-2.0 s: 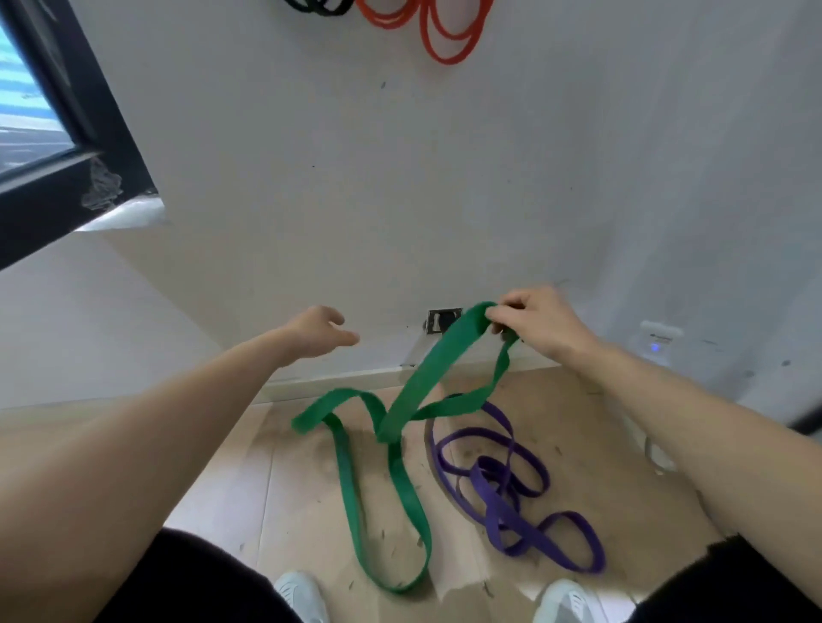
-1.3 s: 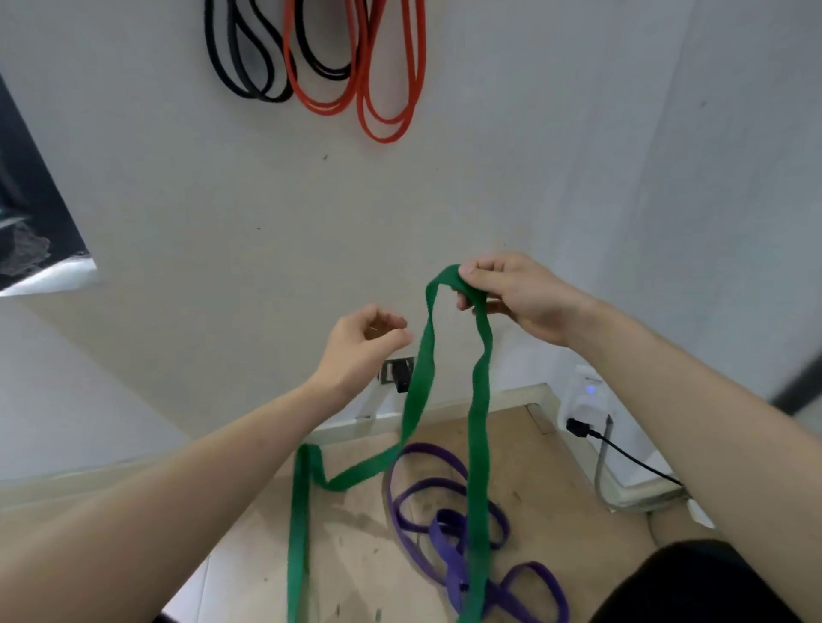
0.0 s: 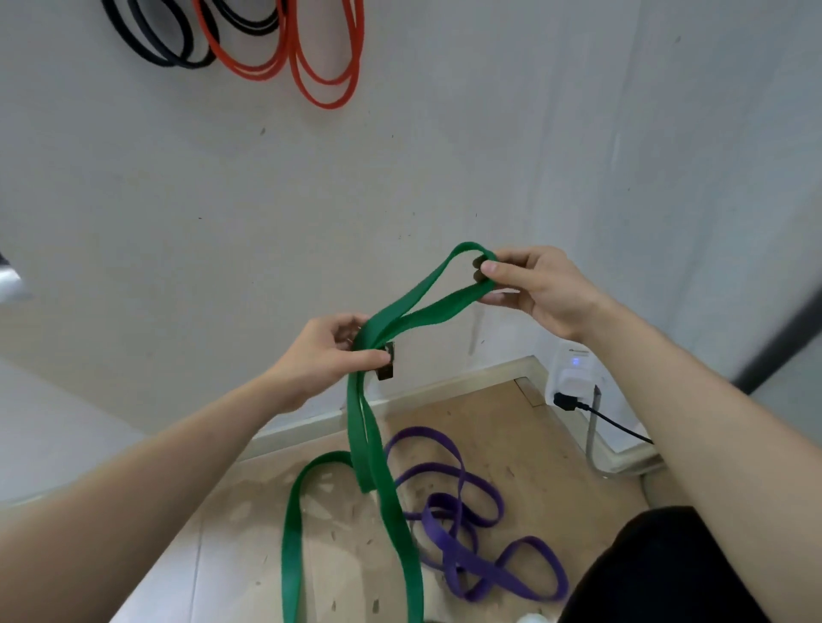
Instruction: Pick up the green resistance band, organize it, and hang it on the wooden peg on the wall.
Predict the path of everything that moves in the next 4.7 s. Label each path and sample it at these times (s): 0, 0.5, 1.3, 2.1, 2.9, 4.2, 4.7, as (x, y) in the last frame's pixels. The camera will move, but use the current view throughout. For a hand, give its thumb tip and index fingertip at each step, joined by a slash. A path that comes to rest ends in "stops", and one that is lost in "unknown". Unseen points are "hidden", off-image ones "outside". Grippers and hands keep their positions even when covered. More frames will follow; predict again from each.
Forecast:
green resistance band: (362, 424) (343, 436) (367, 425) (357, 381) (369, 322) (364, 352) (368, 329)
left hand: (387, 361)/(383, 339) (376, 352)/(379, 325) (390, 387)/(385, 362) (383, 333)/(387, 312) (391, 350)/(386, 329) (396, 389)/(385, 368) (375, 360)/(370, 344)
right hand: (485, 270)/(476, 271) (383, 379)/(376, 320) (423, 259)/(421, 257) (413, 362)/(405, 340) (422, 267)/(416, 249) (393, 291)/(386, 277) (459, 277)/(454, 274)

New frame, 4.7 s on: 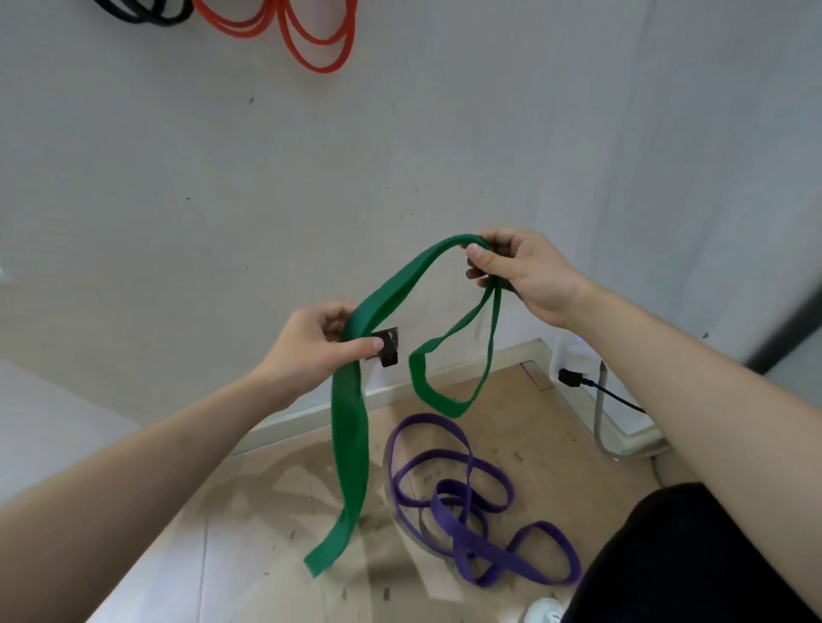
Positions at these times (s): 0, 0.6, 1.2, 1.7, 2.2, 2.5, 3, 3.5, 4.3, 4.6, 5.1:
green resistance band: (372, 312) (371, 363) (405, 258) (406, 273) (390, 330) (395, 325) (422, 261) (429, 324) (453, 316) (466, 322) (400, 325)
left hand: (381, 345)/(374, 328) (385, 313)/(385, 289) (403, 355)/(393, 332) (375, 355)/(372, 329) (388, 348)/(398, 311) (394, 346)/(395, 304) (401, 357)/(393, 341) (397, 337)/(397, 306) (392, 355)/(381, 336) (385, 348)/(377, 326) (404, 351)/(400, 313)
right hand: (468, 254)/(462, 251) (404, 329)/(395, 312) (405, 276)/(406, 258) (461, 284)/(455, 276) (416, 358)/(403, 316) (404, 343)/(397, 321) (436, 275)/(427, 255) (451, 374)/(439, 350) (423, 286)/(419, 259) (454, 270)/(445, 254) (407, 362)/(396, 333)

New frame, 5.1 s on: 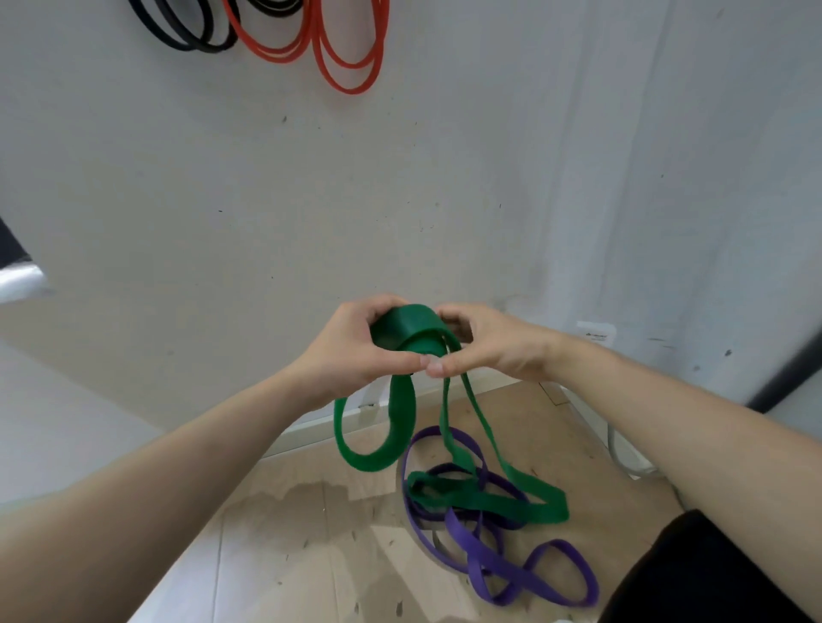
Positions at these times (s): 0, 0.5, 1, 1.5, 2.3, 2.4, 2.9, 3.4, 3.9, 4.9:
green resistance band: (424, 337) (474, 369) (501, 351) (515, 346) (542, 344) (533, 349) (503, 364) (449, 413) (427, 363) (426, 311)
left hand: (428, 362)/(424, 324) (411, 366)/(408, 323) (405, 407)/(399, 386) (400, 377)/(407, 375) (344, 310)/(347, 310) (340, 321)/(338, 314) (426, 351)/(419, 316) (433, 348)/(422, 336) (350, 269)/(344, 277) (429, 364)/(423, 308)
right hand: (430, 373)/(418, 344) (433, 330)/(424, 298) (473, 298)/(469, 268) (497, 273)/(494, 248) (507, 297)/(504, 284) (499, 303)/(496, 285) (472, 325)/(465, 301) (438, 388)/(422, 350) (426, 394)/(425, 376) (433, 332)/(430, 297)

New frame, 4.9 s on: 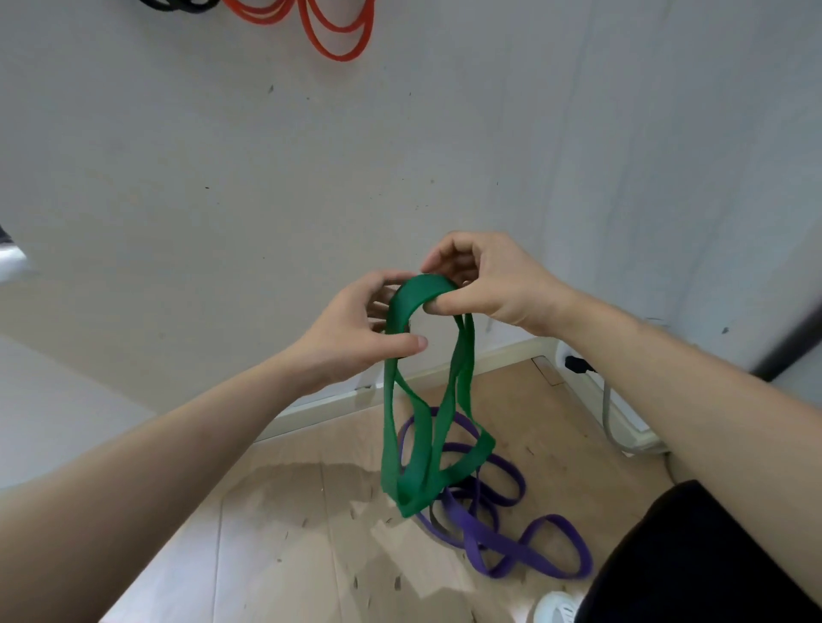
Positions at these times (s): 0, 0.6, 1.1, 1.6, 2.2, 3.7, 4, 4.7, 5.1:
green resistance band: (421, 289) (408, 285) (414, 328) (400, 328) (410, 317) (427, 281) (414, 298) (392, 294) (386, 291)
left hand: (425, 343)/(419, 286) (360, 271)/(358, 270) (387, 299)/(390, 275) (436, 346)/(419, 295) (423, 367)/(413, 339) (429, 363)/(414, 325) (411, 334)/(409, 296) (381, 333)/(373, 303) (365, 319)/(361, 307)
right hand: (429, 310)/(425, 274) (414, 340)/(408, 321) (411, 264)/(406, 231) (429, 250)/(410, 226) (490, 204)/(479, 183) (472, 259)/(470, 233) (484, 335)/(475, 314) (419, 309)/(410, 296) (402, 305)/(407, 307)

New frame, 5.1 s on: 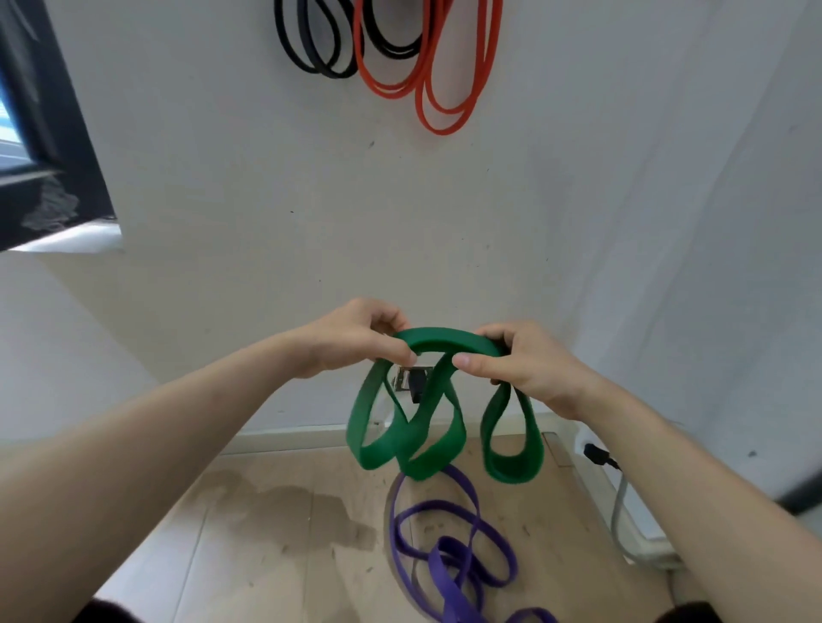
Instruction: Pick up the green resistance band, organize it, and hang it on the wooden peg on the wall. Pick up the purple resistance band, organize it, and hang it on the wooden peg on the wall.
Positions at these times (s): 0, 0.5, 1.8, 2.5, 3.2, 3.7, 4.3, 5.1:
green resistance band: (439, 342) (451, 404) outside (543, 37) (539, 49) (566, 62) stops
purple resistance band: (450, 552) (450, 552) (450, 552) (450, 552) (450, 552) (450, 552) (450, 552) (473, 549)
left hand: (415, 364)/(410, 350) (446, 374)/(452, 343) outside outside outside (539, 117)/(555, 89) (444, 533)/(442, 521) (418, 537)/(408, 530)
right hand: (452, 358)/(453, 361) (466, 326)/(453, 336) outside outside outside (574, 186)/(573, 171) (489, 561)/(490, 550) outside/(530, 606)

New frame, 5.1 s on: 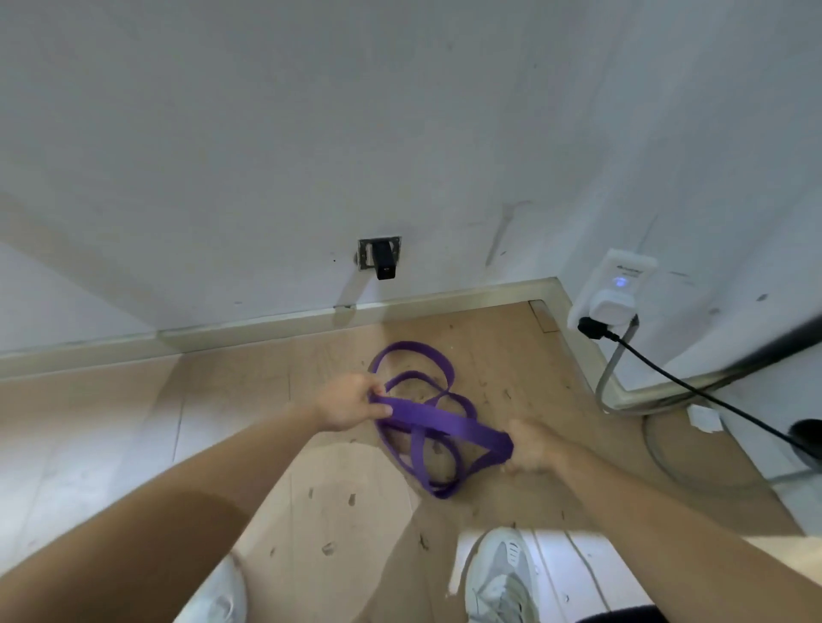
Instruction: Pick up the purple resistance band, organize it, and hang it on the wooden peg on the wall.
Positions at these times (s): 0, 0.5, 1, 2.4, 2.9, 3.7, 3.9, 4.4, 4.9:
purple resistance band: (437, 421) (392, 367) (354, 470) (306, 326) (388, 314) (352, 344) (339, 327) (413, 306) (426, 294)
left hand: (389, 412)/(379, 406) (342, 193)/(314, 183) (242, 103)/(254, 113) (167, 11)/(177, 16) (226, 225)/(233, 191) (332, 231)/(334, 214) (296, 177)/(300, 162) (204, 175)/(205, 151) (267, 294)/(275, 262)
right hand: (501, 477)/(504, 461) (532, 300)/(524, 281) (575, 7)/outside (310, 287)/(315, 271) (389, 244)/(389, 209) (352, 312)/(355, 281) (345, 328)/(350, 303) (402, 295)/(406, 281) (391, 249)/(393, 225)

